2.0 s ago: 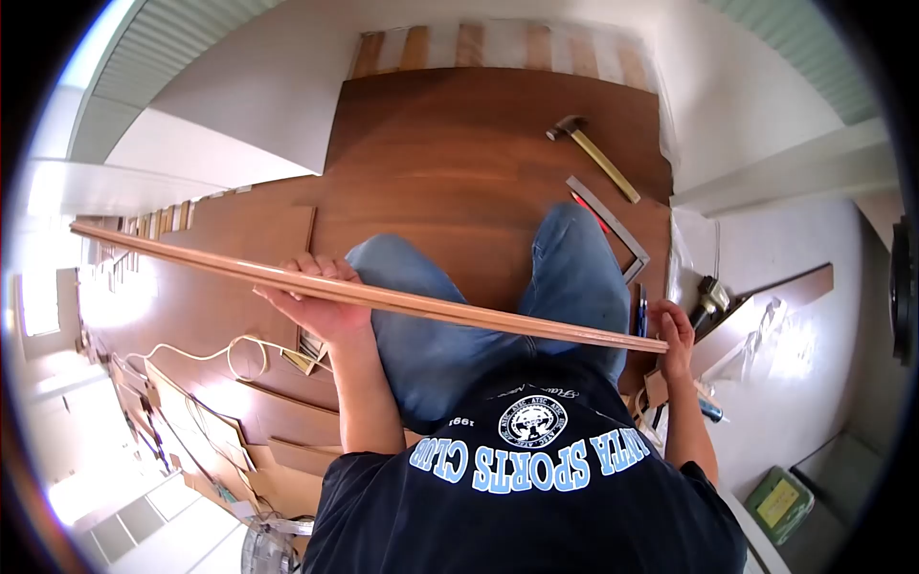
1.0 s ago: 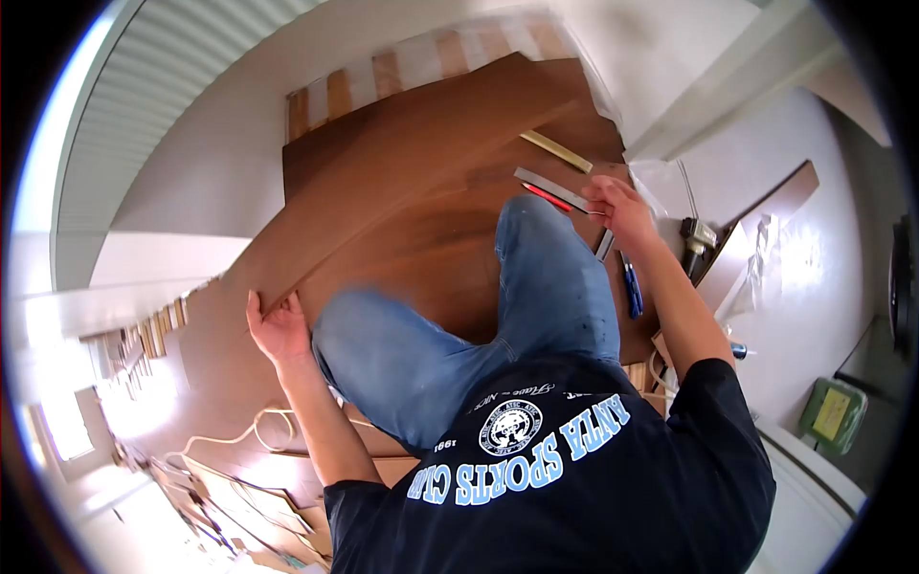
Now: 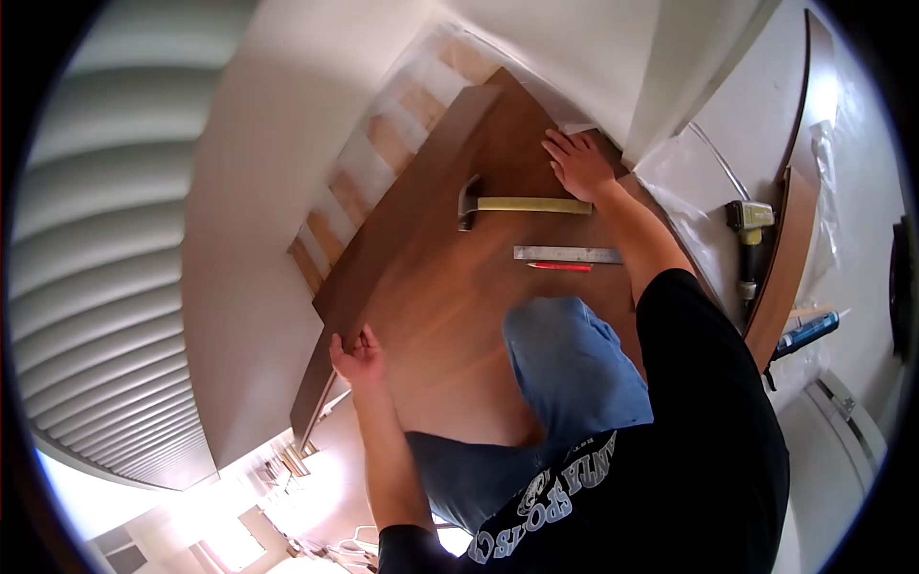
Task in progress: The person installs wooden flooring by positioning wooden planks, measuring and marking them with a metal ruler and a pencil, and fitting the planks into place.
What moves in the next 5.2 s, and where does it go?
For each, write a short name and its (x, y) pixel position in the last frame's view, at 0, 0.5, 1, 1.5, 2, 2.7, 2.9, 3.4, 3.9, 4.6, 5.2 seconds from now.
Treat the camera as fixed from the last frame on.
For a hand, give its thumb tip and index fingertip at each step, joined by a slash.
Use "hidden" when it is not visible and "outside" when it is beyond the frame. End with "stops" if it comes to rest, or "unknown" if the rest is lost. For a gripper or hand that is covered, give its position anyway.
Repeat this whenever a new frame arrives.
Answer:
long brown floor plank: (381, 244) (399, 180) (389, 157) (419, 143) (427, 131) (424, 127) (425, 127) (422, 134) (428, 130) (419, 166) (338, 257)
left hand: (332, 333)/(338, 319) (340, 259)/(350, 251) (337, 229)/(346, 219) (349, 213)/(360, 208) (395, 194)/(376, 154) (393, 184)/(380, 144) (394, 183)/(381, 145) (387, 161)/(371, 150) (386, 159)/(371, 149) (372, 189)/(352, 182) (327, 237)/(325, 231)
right hand: (555, 158)/(546, 139) (557, 163)/(550, 144) (557, 167)/(551, 146) (563, 162)/(551, 143) (564, 162)/(553, 145) (564, 163)/(557, 147) (565, 162)/(559, 146) (564, 161)/(554, 145) (516, 82)/(517, 58) (522, 95)/(524, 79) (454, 131)/(445, 116)

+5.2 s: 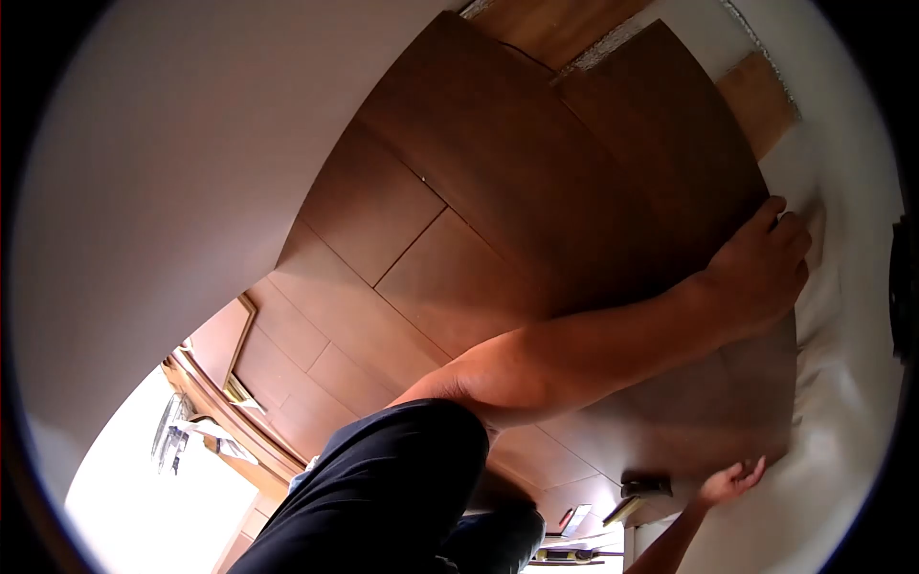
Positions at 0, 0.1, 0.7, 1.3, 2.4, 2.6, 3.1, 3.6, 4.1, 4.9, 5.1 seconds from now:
long brown floor plank: (735, 352) (747, 358) (754, 339) (700, 336) (702, 375) (715, 370) (710, 324) stops
metal L-shaped ruler: (577, 519) (577, 519) (577, 519) (577, 519) (621, 553) (594, 503) (659, 456) (755, 282) (636, 137) (597, 135) (597, 129)
red pencil: (564, 518) (564, 518) (564, 518) (564, 518) outside (674, 511) (708, 408) (732, 397) hidden hidden hidden
left hand: (781, 285)/(789, 261) (779, 280)/(784, 257) (768, 292)/(777, 269) (764, 296)/(774, 250) (805, 292)/(812, 284) (763, 303)/(767, 282) (789, 386)/(773, 354) (735, 203)/(707, 184) (795, 244)/(789, 224) (750, 129)/(732, 104) (732, 128)/(711, 95)
right hand: (743, 468)/(760, 457) (767, 426)/(786, 409) (753, 403)/(772, 391) (560, 537)/(574, 534) outside (661, 497)/(675, 483) (688, 396)/(711, 357) (722, 371)/(759, 366) (755, 189)/(766, 160) (712, 130)/(727, 92) (723, 143)/(732, 105)

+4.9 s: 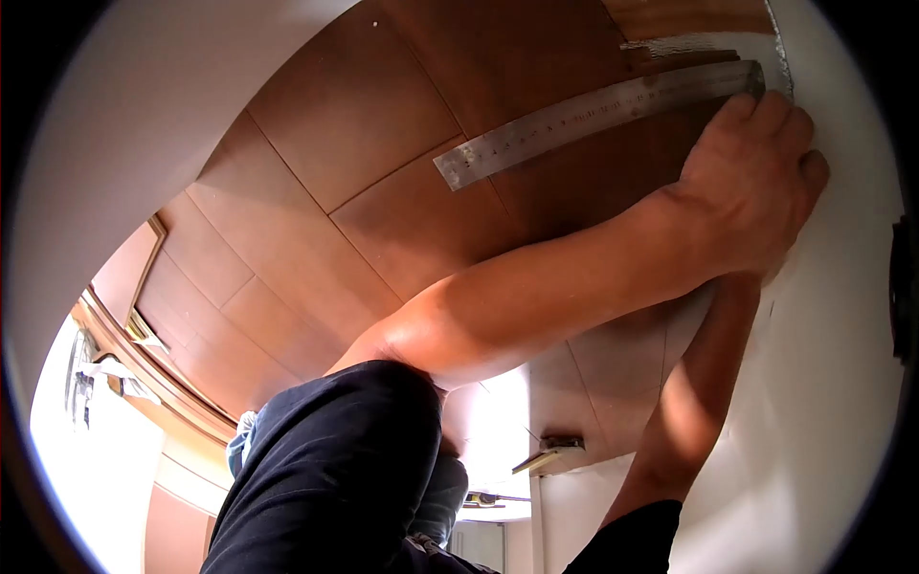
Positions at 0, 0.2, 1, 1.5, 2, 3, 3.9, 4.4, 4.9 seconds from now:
left hand: (800, 198)/(795, 173) (783, 184)/(774, 149) (738, 214)/(743, 152) (714, 190)/(735, 127) (712, 179)/(731, 121) (733, 190)/(758, 145) stops
right hand: (737, 155)/(768, 141) (746, 172)/(767, 151) (749, 173)/(756, 146) (758, 166)/(764, 137) (756, 160)/(760, 137) (751, 172)/(762, 143) stops

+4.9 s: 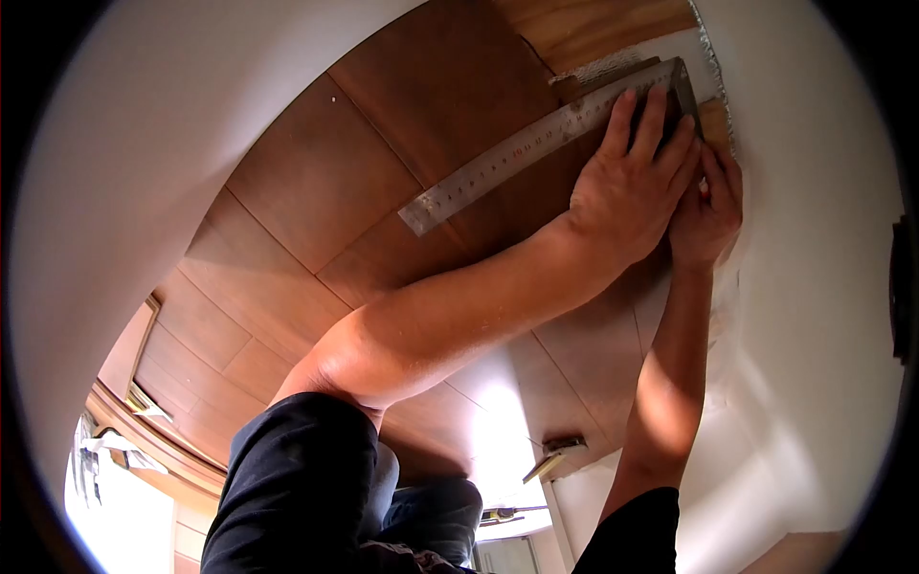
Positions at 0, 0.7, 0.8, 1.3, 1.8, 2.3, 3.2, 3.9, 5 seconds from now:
red pencil: hidden hidden hidden hidden (769, 240) (674, 90) (664, 108) (665, 109) (742, 141)
left hand: (668, 193)/(687, 146) (667, 192)/(689, 145) (668, 191)/(689, 144) (669, 191)/(687, 141) (666, 186)/(691, 141) (652, 187)/(677, 141) (651, 201)/(676, 148) (644, 191)/(675, 147) (691, 214)/(702, 195)
right hand: (696, 165)/(698, 138) (695, 161)/(698, 141) (694, 160)/(698, 140) (694, 158)/(698, 138) (779, 206)/(771, 173) (637, 91)/(633, 75) (650, 95)/(626, 83) (642, 96)/(621, 88) (701, 159)/(721, 132)

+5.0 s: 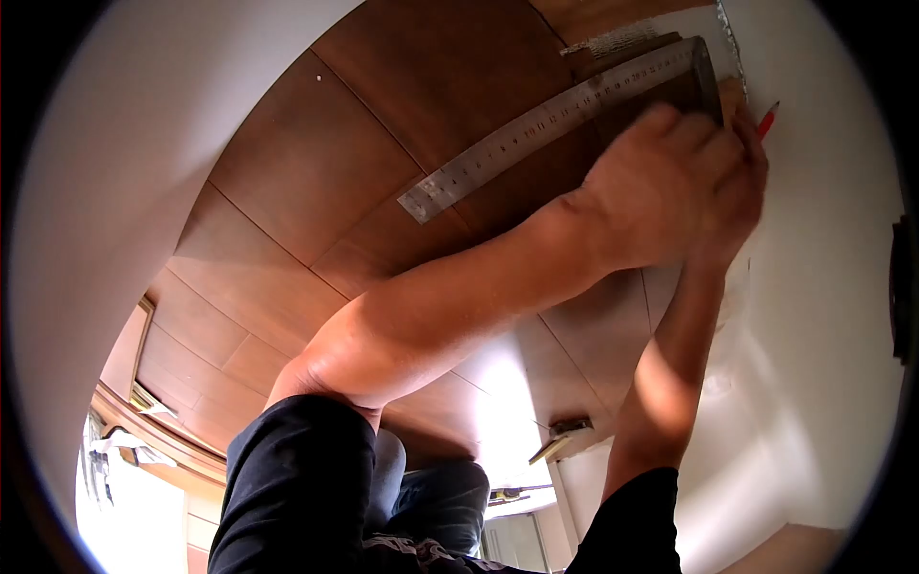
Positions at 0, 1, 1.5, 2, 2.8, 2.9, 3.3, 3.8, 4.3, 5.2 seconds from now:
long brown floor plank: (662, 287) (663, 270) (666, 267) (665, 271) (654, 271) (657, 272) (655, 274) (650, 271) (637, 261) (635, 240)
metal L-shaped ruler: (582, 100) (452, 203) stops
red pencil: (764, 126) (698, 252) (709, 260) (723, 262) (713, 277) (721, 261) (714, 263) (722, 261) (693, 362) (676, 386)
left hand: (710, 200)/(722, 180) (678, 201)/(701, 155) (679, 219)/(701, 161) (675, 223)/(700, 161) (666, 242)/(700, 169) (665, 236)/(698, 163) (662, 235)/(698, 163) (663, 238)/(702, 165) (671, 235)/(717, 179) (681, 242)/(734, 182)
right hand: (721, 142)/(742, 115) (669, 253)/(681, 225) (688, 254)/(711, 229) (698, 256)/(727, 231) (710, 264)/(745, 251) (699, 253)/(733, 237) (697, 248)/(729, 232) (703, 251)/(743, 235) (681, 353)/(700, 344) (660, 379)/(678, 372)

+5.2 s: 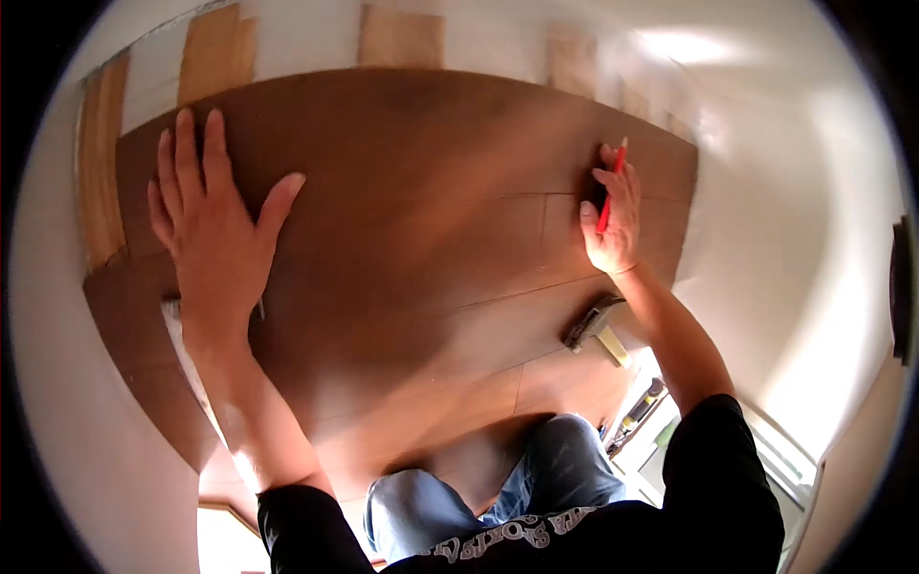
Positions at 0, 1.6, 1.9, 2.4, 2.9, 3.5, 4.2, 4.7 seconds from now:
long brown floor plank: (424, 132) (467, 53) stops
red pencil: (612, 187) hidden (572, 478) (608, 427) (619, 419) (624, 454) (663, 389) (679, 346)
short brown floor plank: (227, 538) (227, 538) (227, 538) (227, 538) (268, 503) (504, 520) (642, 374) (544, 318)

